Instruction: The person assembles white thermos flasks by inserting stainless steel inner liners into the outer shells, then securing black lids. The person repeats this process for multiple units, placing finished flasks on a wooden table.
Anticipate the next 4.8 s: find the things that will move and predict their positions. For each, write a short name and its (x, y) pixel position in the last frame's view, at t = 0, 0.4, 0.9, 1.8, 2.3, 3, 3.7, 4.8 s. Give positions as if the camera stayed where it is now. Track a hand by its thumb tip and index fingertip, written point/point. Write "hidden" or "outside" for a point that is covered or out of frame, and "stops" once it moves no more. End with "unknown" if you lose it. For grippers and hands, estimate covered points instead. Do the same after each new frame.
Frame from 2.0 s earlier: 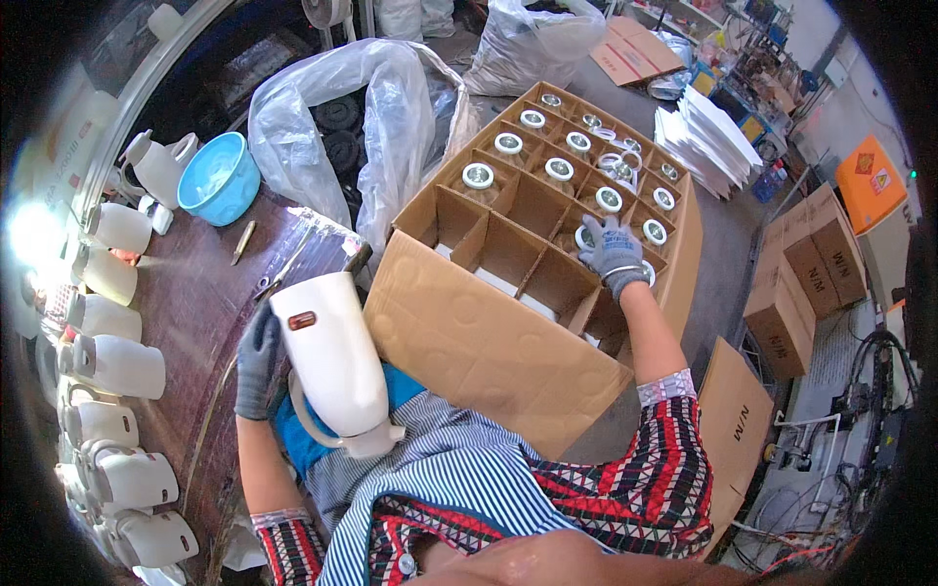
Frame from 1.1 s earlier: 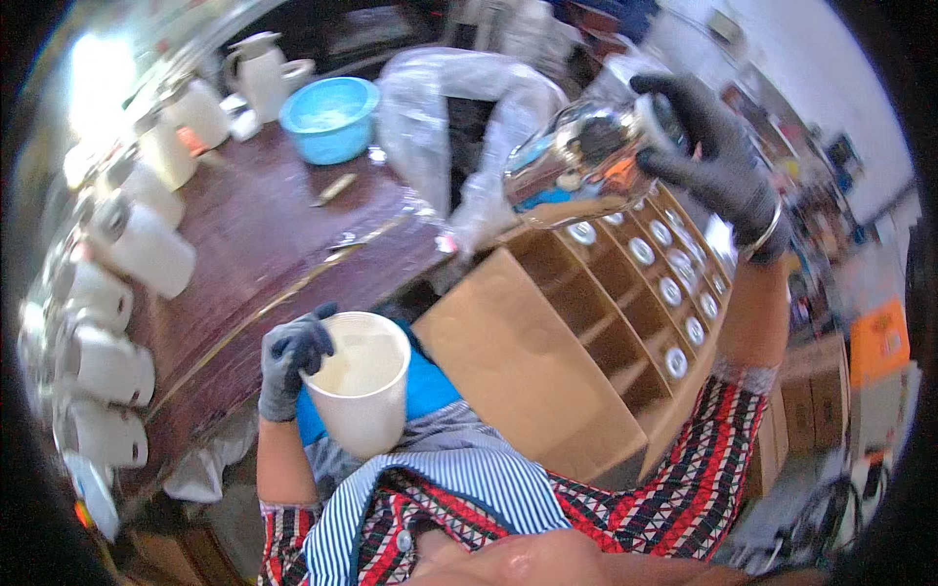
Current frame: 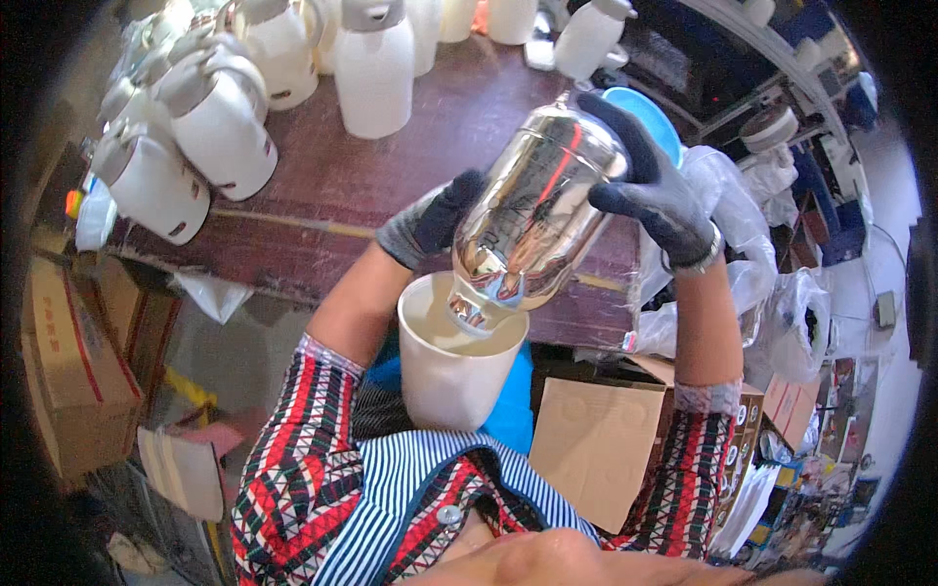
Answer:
white thermos shell: (457, 356) (509, 388) (517, 411) (495, 413) (491, 418) (490, 424) (492, 351) (478, 368)
shiny silver inner liner: (533, 209) (568, 335) (584, 395) (552, 405) (539, 418) (530, 421) (496, 339) (492, 331)
left hand: (482, 176)/(522, 174) (494, 342)/(506, 322) (480, 373)/(489, 346) (478, 368)/(488, 358) (470, 365)/(481, 361) (474, 378)/(483, 369) (438, 328)/(443, 331) (513, 202)/(537, 162)
right hand: (586, 201)/(588, 105) (571, 376)/(592, 289) (571, 422)/(590, 359) (550, 443)/(563, 384) (552, 449)/(538, 387) (544, 433)/(538, 396) (684, 256)/(697, 260) (567, 247)/(522, 218)

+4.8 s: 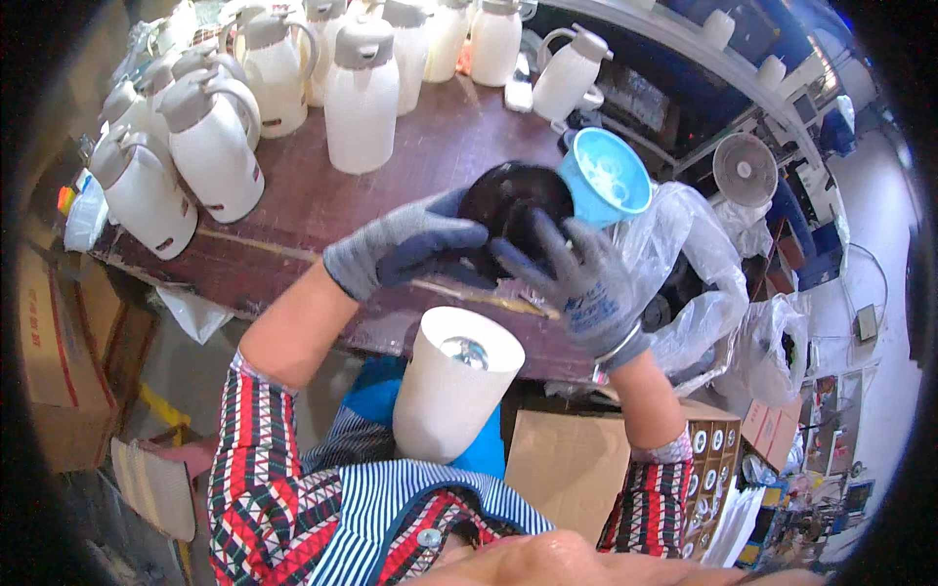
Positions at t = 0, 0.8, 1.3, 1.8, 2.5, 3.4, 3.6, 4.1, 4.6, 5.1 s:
black round base cap: (516, 217) (540, 261) (483, 332) (485, 340) (480, 335) (477, 339) (474, 341) (473, 337) (478, 338) (490, 337)
left hand: (488, 234)/(512, 200) (489, 288)/(524, 239) (454, 342)/(472, 319) (465, 352)/(472, 332) (460, 330)/(472, 306) (461, 358)/(462, 327) (468, 371)/(470, 328) (482, 292)/(497, 295) (448, 304)/(471, 293) (482, 315)/(505, 314)
right hand: (538, 277)/(497, 250) (534, 284)/(530, 249) (515, 360)/(506, 320) (534, 362)/(495, 324) (528, 343)/(489, 324) (523, 335)/(485, 330) (517, 368)/(485, 357) (385, 427)/(383, 366) (503, 420)/(498, 345) (450, 434)/(431, 358)

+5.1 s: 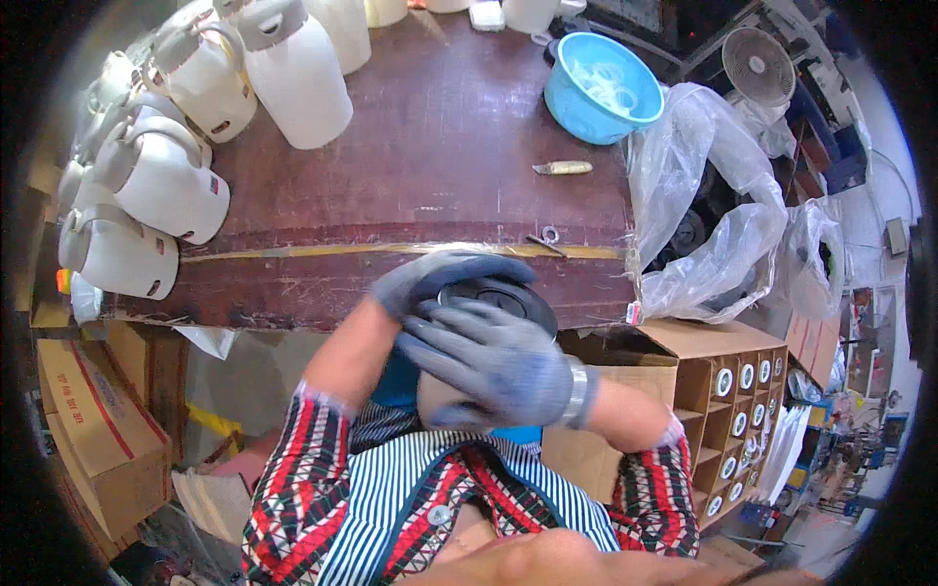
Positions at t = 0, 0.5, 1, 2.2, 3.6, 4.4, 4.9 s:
white thermos shell: (463, 381) (463, 381) (463, 381) (463, 381) (471, 373) (463, 402) (487, 419)
black round base cap: (495, 308) (499, 311) (490, 306) (491, 318) (506, 327) (483, 374) (547, 429)
small metal key tool: (548, 239) (548, 239) (548, 239) (548, 239) (548, 239) (553, 313) (546, 457)
left hand: (483, 281)/(512, 272) (442, 258)/(478, 254) (467, 277)/(499, 267) (472, 307)/(496, 294) (459, 308)/(479, 287) (423, 356)/(428, 330) (449, 374)/(460, 348)
right hand: (465, 423)/(428, 348) (521, 395)/(505, 325) (497, 412)/(468, 332) (527, 429)/(473, 368) (512, 402)/(506, 350) (563, 319)/(560, 298) (560, 454)/(544, 440)

